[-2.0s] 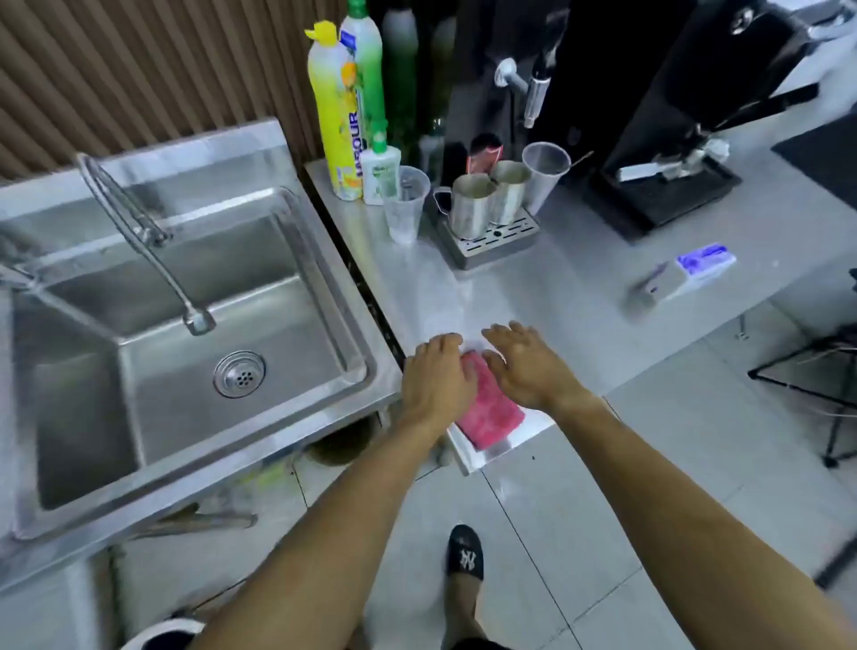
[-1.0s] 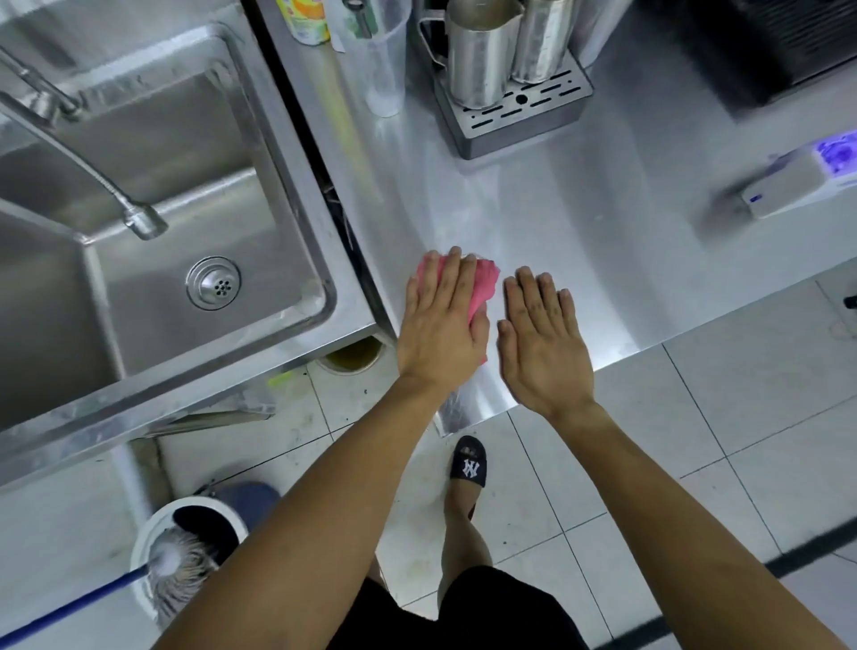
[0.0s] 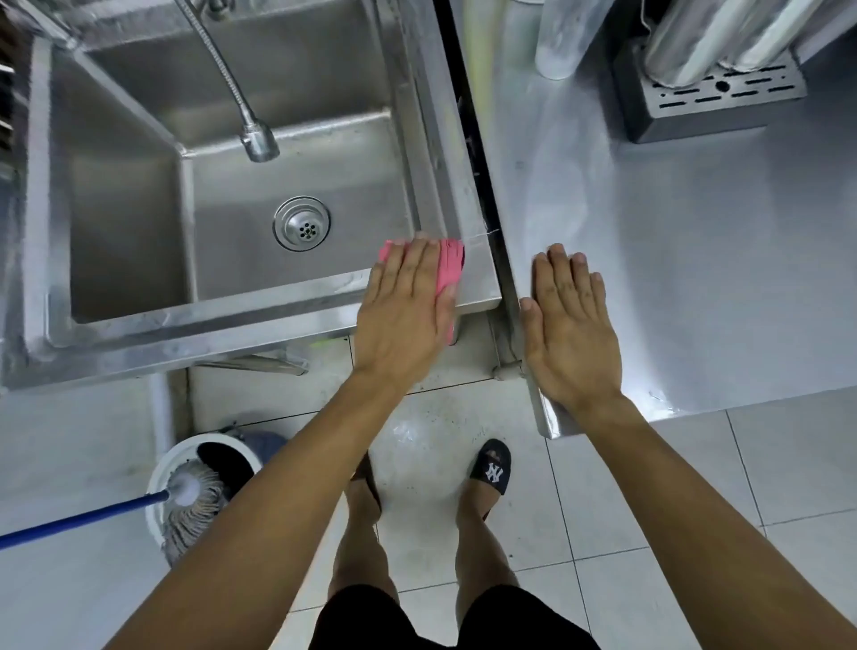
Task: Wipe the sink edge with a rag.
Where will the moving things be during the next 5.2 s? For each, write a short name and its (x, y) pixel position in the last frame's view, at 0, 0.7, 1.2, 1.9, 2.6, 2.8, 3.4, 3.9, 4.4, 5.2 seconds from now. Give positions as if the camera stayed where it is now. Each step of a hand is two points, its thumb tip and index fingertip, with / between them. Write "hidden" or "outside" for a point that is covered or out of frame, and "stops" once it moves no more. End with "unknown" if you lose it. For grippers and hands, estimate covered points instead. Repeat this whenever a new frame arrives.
pink rag: (426, 275) (372, 272) (324, 284) (251, 293) (310, 285) (210, 304) (155, 315) (98, 322) (66, 328) (30, 345)
left hand: (444, 284)/(423, 243) (411, 276)/(382, 237) (345, 297)/(324, 259) (288, 297)/(264, 262) (339, 299)/(329, 257) (227, 320)/(224, 282) (166, 324)/(160, 288) (119, 332)/(112, 293) (88, 343)/(83, 300) (48, 354)/(40, 311)
right hand: (534, 300)/(549, 256) (531, 299)/(549, 255) (412, 286)/(419, 245) (389, 284)/(400, 246) (364, 304)/(359, 269) (359, 303)/(358, 268) (297, 312)/(308, 274) (223, 313)/(244, 273) (197, 315)/(222, 275) (170, 329)/(178, 289)

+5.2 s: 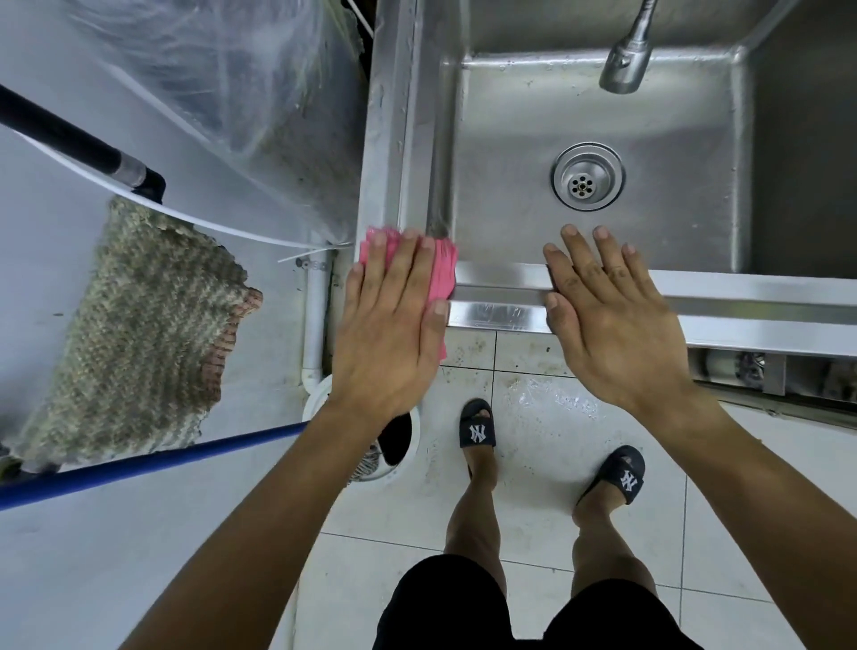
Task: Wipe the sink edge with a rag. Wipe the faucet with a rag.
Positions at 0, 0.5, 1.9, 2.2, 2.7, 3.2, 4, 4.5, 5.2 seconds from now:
pink rag: (408, 275) (408, 272) (411, 107) (424, 70) (427, 22) outside outside outside outside
left hand: (434, 292)/(418, 235) (428, 292)/(421, 235) (423, 122)/(423, 69) (434, 80)/(438, 24) (439, 40)/outside (451, 16)/outside (420, 85)/(405, 27) (427, 135)/(413, 90) (429, 129)/(416, 90)
right hand: (561, 294)/(563, 243) (527, 310)/(522, 255) (409, 312)/(377, 266) (385, 293)/(361, 237) (381, 280)/(361, 224) (380, 212)/(368, 155) outside outside (387, 0)/outside

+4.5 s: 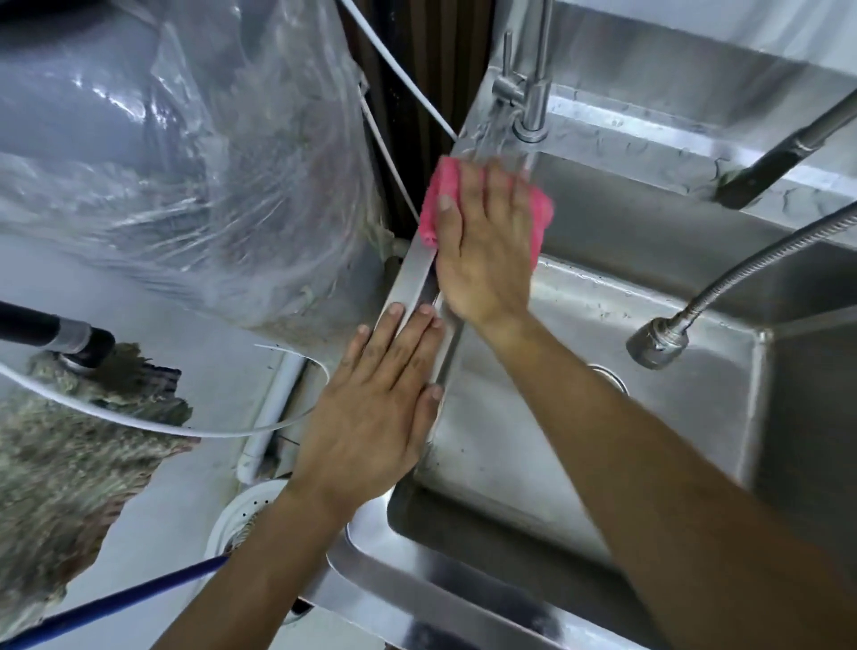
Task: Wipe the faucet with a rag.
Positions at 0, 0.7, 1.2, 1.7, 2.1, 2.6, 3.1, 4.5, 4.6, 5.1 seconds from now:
pink rag: (486, 214) (465, 222) (480, 182) (481, 150) (492, 114) (493, 122) (476, 153) outside outside outside
left hand: (429, 382)/(431, 322) (433, 376)/(435, 320) (435, 371)/(438, 313) (446, 335)/(446, 281) (447, 334)/(447, 279) (446, 334)/(448, 278) (446, 333)/(442, 274) (516, 169)/(512, 118) stops
right hand: (443, 199)/(457, 159) (430, 236)/(422, 180) (466, 244)/(452, 184) (455, 173)/(462, 119) (450, 118)/(477, 54) (460, 126)/(474, 71) (460, 173)/(470, 121) (584, 49)/outside (529, 26)/outside outside

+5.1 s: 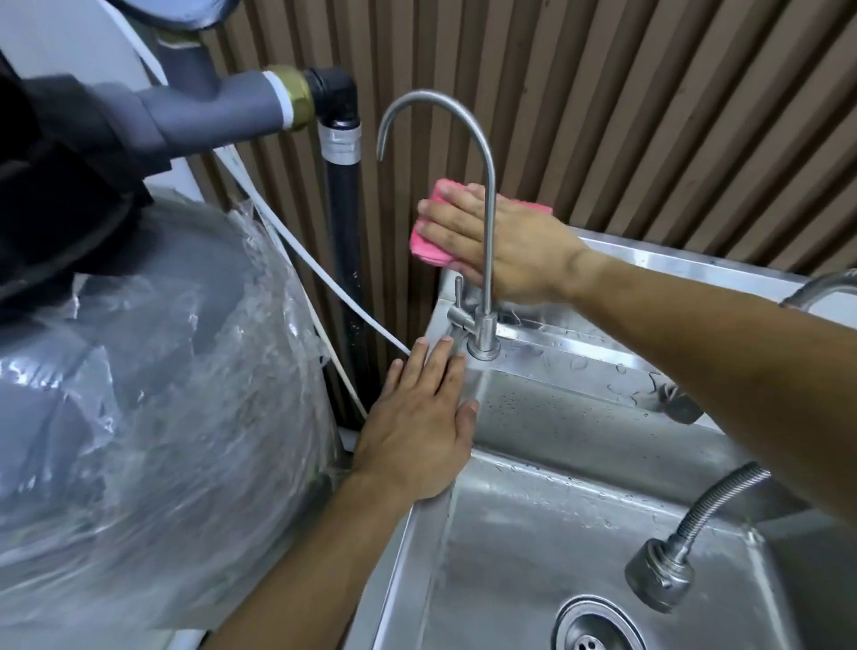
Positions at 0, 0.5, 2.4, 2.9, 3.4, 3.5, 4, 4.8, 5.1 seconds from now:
pink rag: (469, 225) (518, 232) hidden hidden (495, 291) (511, 269) (630, 286) (554, 299) (537, 351)
left hand: (473, 394)/(463, 343) (470, 401)/(463, 346) (468, 397)/(462, 349) (471, 405)/(461, 351) (487, 413)/(462, 353) (488, 418)/(462, 356) (487, 413)/(463, 354) (469, 396)/(468, 346) (466, 396)/(462, 349)
right hand: (455, 260)/(429, 215) (501, 257)/(484, 207) unknown

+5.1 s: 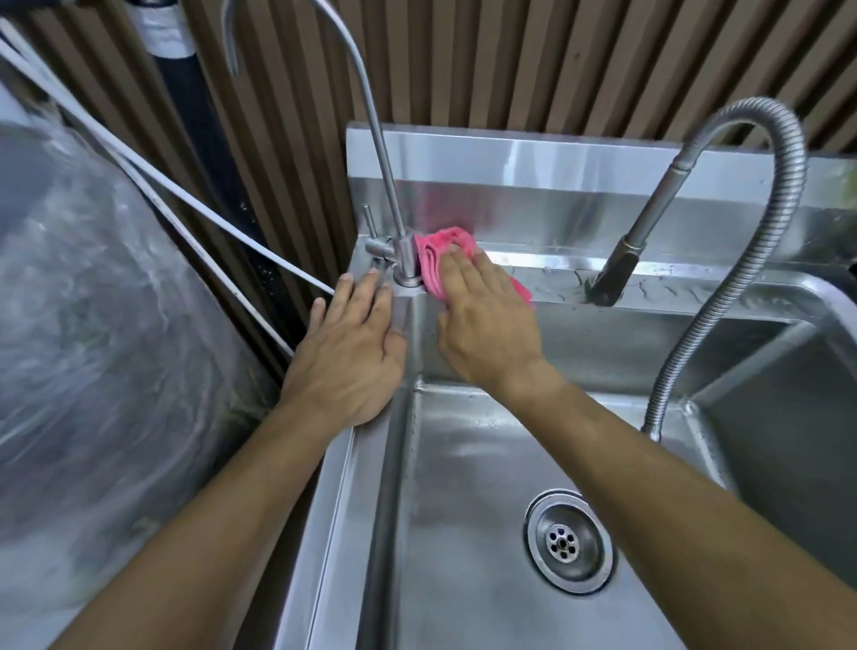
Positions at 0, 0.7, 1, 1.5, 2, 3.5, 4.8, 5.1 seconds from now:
pink rag: (461, 265) (529, 279) (499, 263) (485, 266) (509, 275) (501, 275) (533, 275) (535, 275)
left hand: (393, 319)/(386, 277) (394, 326)/(388, 278) (389, 323)/(387, 278) (398, 319)/(388, 277) (399, 320)/(387, 279) (409, 325)/(406, 281) (415, 326)/(402, 289) (420, 333)/(408, 295)
right hand: (449, 306)/(456, 249) (483, 275)/(505, 241) (471, 272)/(474, 237) (460, 292)/(454, 256) (493, 280)/(513, 246) (465, 267)/(492, 239) (505, 267)/(540, 238) (506, 266)/(539, 245)

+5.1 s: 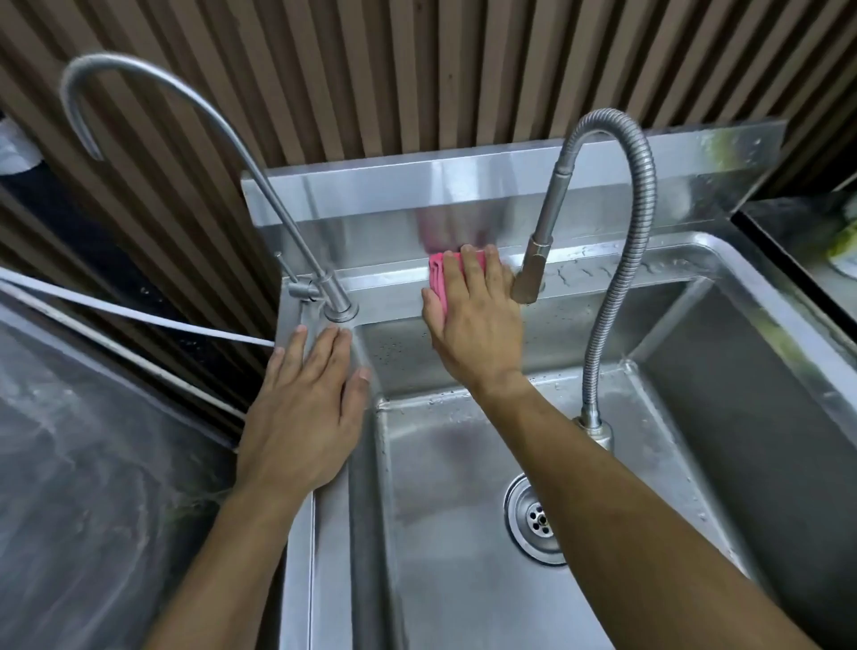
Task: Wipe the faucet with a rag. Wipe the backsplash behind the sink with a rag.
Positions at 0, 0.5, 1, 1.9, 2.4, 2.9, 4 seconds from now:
pink rag: (462, 284) (463, 287) (461, 290) outside (649, 157) (670, 160) (619, 167)
left hand: (360, 371)/(343, 331) (362, 375)/(342, 328) (362, 377)/(342, 329) (463, 284)/(447, 224) (465, 278)/(445, 215) (471, 202)/(472, 141) (471, 202)/(471, 139)
right hand: (432, 282)/(460, 254) (437, 284)/(457, 255) (437, 284)/(454, 254) outside (616, 158)/(662, 109) (632, 153)/(672, 108) (595, 175)/(615, 124)

